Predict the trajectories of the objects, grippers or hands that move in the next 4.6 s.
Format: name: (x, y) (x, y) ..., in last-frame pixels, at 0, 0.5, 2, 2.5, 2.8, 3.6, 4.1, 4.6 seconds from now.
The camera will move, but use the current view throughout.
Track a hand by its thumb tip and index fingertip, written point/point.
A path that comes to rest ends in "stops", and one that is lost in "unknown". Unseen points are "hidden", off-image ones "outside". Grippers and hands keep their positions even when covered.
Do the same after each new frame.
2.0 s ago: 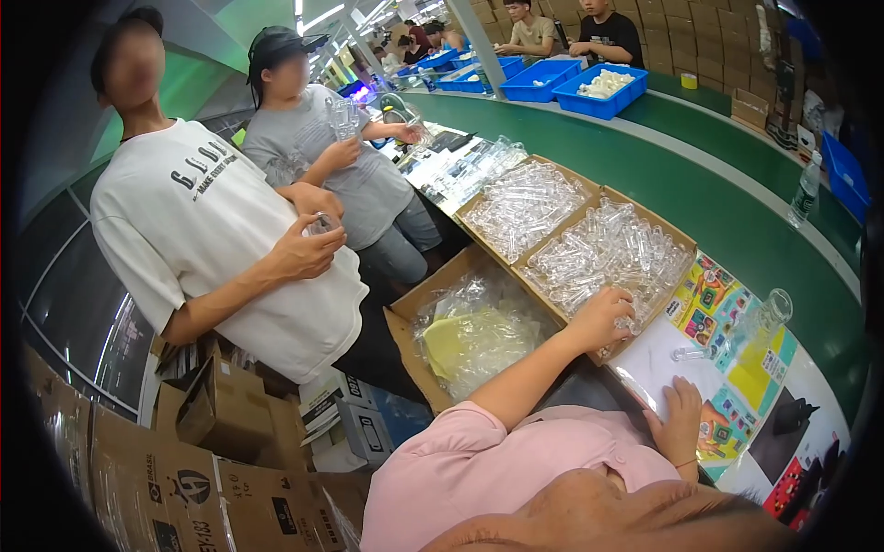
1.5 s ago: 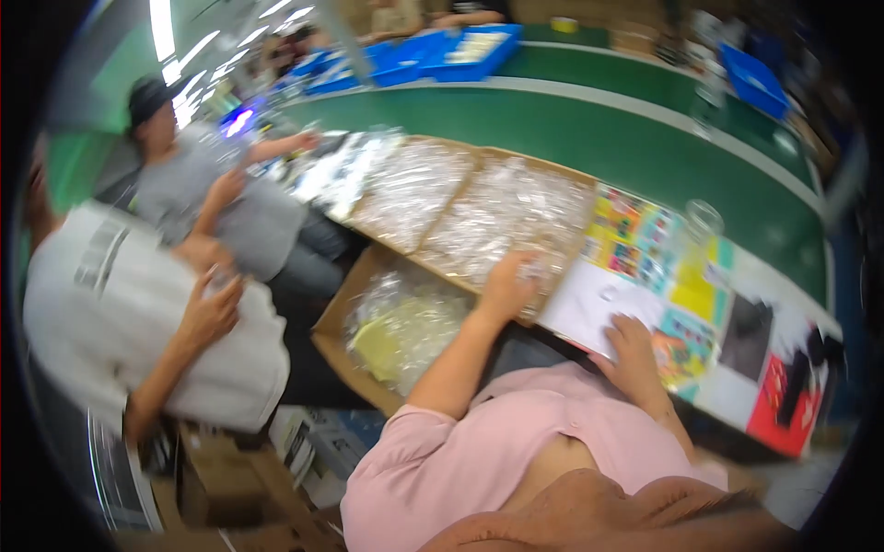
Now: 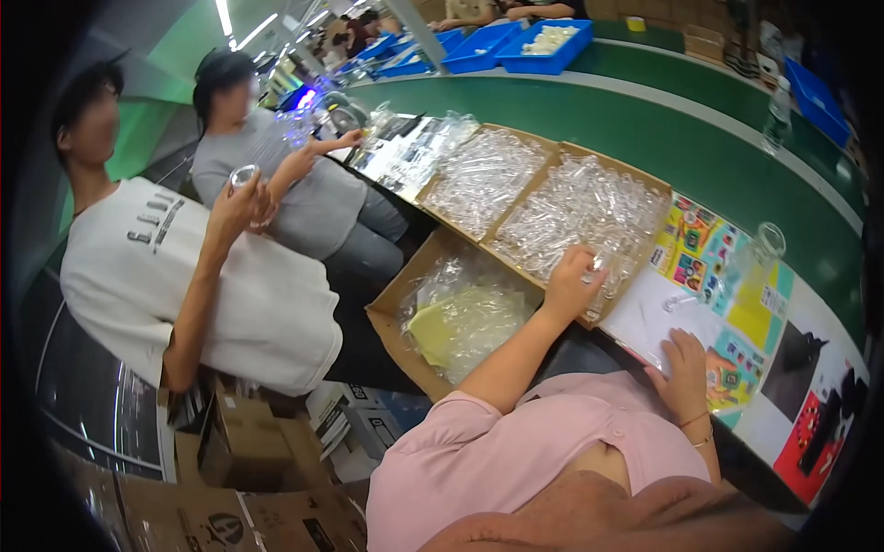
left hand: (603, 272)/(588, 271) (604, 269)/(593, 265) (600, 272)/(603, 254) (592, 264)/(591, 244) (600, 269)/(602, 252) (595, 263)/(597, 244) (608, 272)/(606, 257) (607, 272)/(608, 258)

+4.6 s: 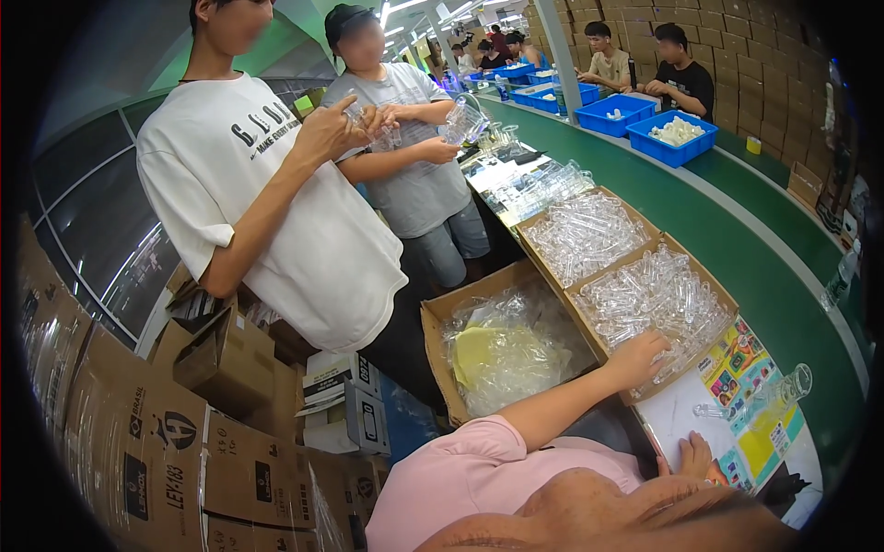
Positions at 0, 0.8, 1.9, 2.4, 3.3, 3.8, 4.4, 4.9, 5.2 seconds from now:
black glue bottle: (783, 487) (783, 487) (783, 487) (783, 487) (783, 487) (783, 487) (783, 487) (769, 497) (780, 508)
small clear glass arm piece: hidden hidden (656, 342) (657, 336) (663, 354) (654, 354) (642, 355) (640, 328) (658, 337)
left hand: (660, 361)/(666, 349) (653, 351)/(663, 340) (657, 350)/(659, 323) (651, 343)/(655, 324) (664, 365)/(668, 344) (658, 370)/(668, 346) (647, 357)/(658, 343) (645, 335)/(649, 324) (661, 345)/(664, 330)
right hand: (663, 464)/(684, 445) (661, 461)/(687, 443) (663, 465)/(684, 445) (663, 465)/(684, 445) (661, 465)/(683, 445) (659, 466)/(682, 448) (747, 498)/(774, 489) (761, 491)/(770, 498) (771, 500)/(780, 498)

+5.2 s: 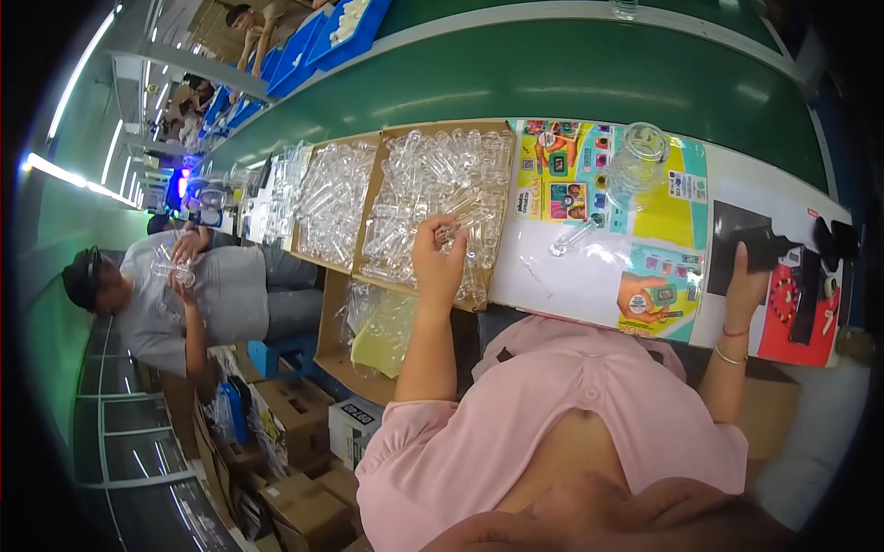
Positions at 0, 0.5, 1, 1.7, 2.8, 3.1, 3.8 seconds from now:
black glue bottle: (758, 248) (733, 278) (754, 279) (659, 298) (587, 380) (590, 380) (593, 393)
small clear glass arm piece: (453, 230) (462, 224) (526, 260) (569, 285) (561, 291) (562, 291) (560, 304)
left hand: (464, 232)/(451, 221) (464, 229)/(448, 212) (515, 276)/(496, 249) (556, 327)/(528, 301) (550, 331)/(520, 310) (552, 333)/(522, 311) (541, 334)/(526, 326)
right hand: (739, 243)/(749, 232) (721, 293)/(745, 263) (763, 320)/(795, 268) (719, 302)/(687, 246) (601, 408)/(632, 328) (603, 409)/(631, 327) (589, 418)/(622, 351)

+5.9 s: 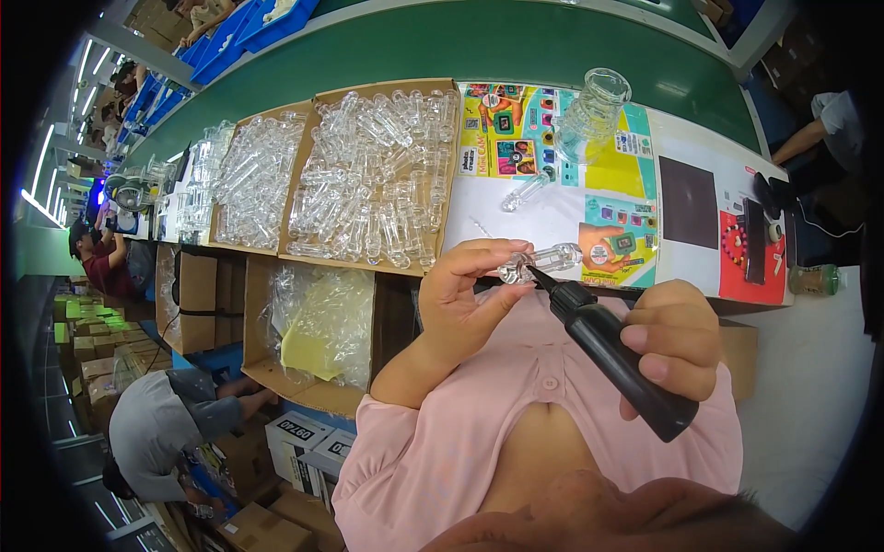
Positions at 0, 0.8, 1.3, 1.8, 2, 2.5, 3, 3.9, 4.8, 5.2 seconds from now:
black glue bottle: (617, 357) (680, 184) (684, 204) (676, 208) (689, 208) (697, 200) (689, 204) (688, 213) (688, 256) (680, 269)
small clear glass arm piece: (543, 261) (509, 136) (508, 149) hidden hidden hidden hidden hidden hidden hidden
small clear glass arm piece: hidden hidden hidden hidden hidden hidden (435, 180) (563, 239) (576, 217) (577, 221)
left hand: (526, 291)/(502, 256) (515, 144)/(494, 117) (513, 138)/(498, 120) (504, 114)/(493, 107) (511, 101)/(503, 94) (276, 209)/(267, 196) (414, 199)/(407, 168) (543, 254)/(543, 232) (551, 261)/(539, 214) (552, 266)/(538, 222)
right hand: (609, 421)/(642, 367) (707, 176)/(691, 173) (707, 193)/(695, 197) (696, 196)/(687, 194) (706, 198)/(699, 194) (719, 194)/(708, 186) (711, 193)/(701, 184) (716, 203)/(699, 199) (715, 280)/(702, 203) (687, 302)/(699, 227)

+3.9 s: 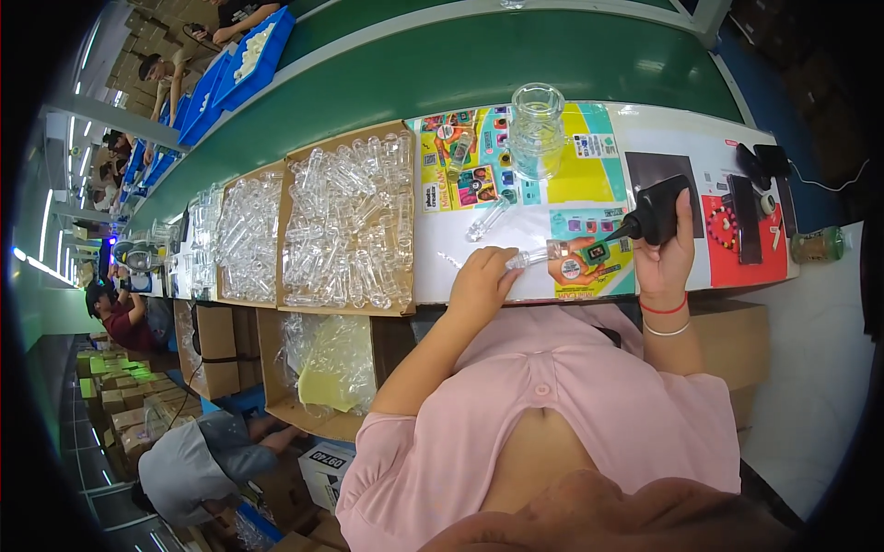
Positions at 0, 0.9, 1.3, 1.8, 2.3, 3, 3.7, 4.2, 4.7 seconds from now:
black glue bottle: (656, 213) (618, 284) (607, 300) (609, 292) (604, 308) (601, 345) (593, 363) (589, 367) (614, 324)
small clear glass arm piece: (536, 257) (516, 250) (516, 255) (516, 256) (503, 253) (514, 280) (525, 297) (511, 279) (506, 265)
left hand: (519, 275)/(514, 254) (499, 296)/(477, 254) (500, 301)/(476, 264) (504, 304)/(481, 268) (493, 294)/(478, 267) (499, 307)/(479, 261) (498, 319)/(475, 281) (497, 311)/(466, 279) (501, 297)/(471, 273)
right hand: (686, 195)/(666, 195) (639, 316)/(632, 223) (609, 340)/(622, 256) (623, 317)/(617, 243) (594, 342)/(608, 268) (595, 414)/(619, 337) (598, 425)/(619, 365) (588, 430)/(609, 379) (613, 378)/(638, 300)

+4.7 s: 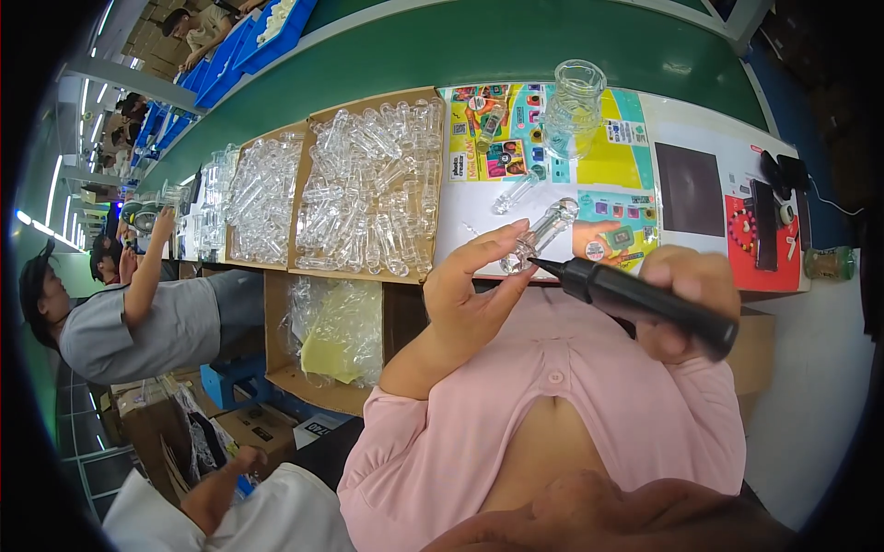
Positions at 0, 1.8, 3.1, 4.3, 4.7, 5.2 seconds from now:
black glue bottle: (646, 304) (722, 177) stops
large clear figure-shaped glass: (573, 105) (573, 105) (569, 178) (530, 178) (541, 189) (542, 199)
small clear glass arm piece: (540, 235) (641, 202) (624, 232) (643, 233) (620, 241) (609, 252)
left hand: (530, 269)/(505, 239) (588, 173)/(561, 143) (571, 266)/(541, 185) (547, 276)/(535, 195) (557, 288)/(521, 188) (563, 292)/(520, 190)
right hand: (646, 357)/(677, 278) (651, 204)/(652, 169) (631, 244)/(629, 193) (670, 248)/(649, 189) (634, 247)/(614, 196) (617, 268)/(612, 209)

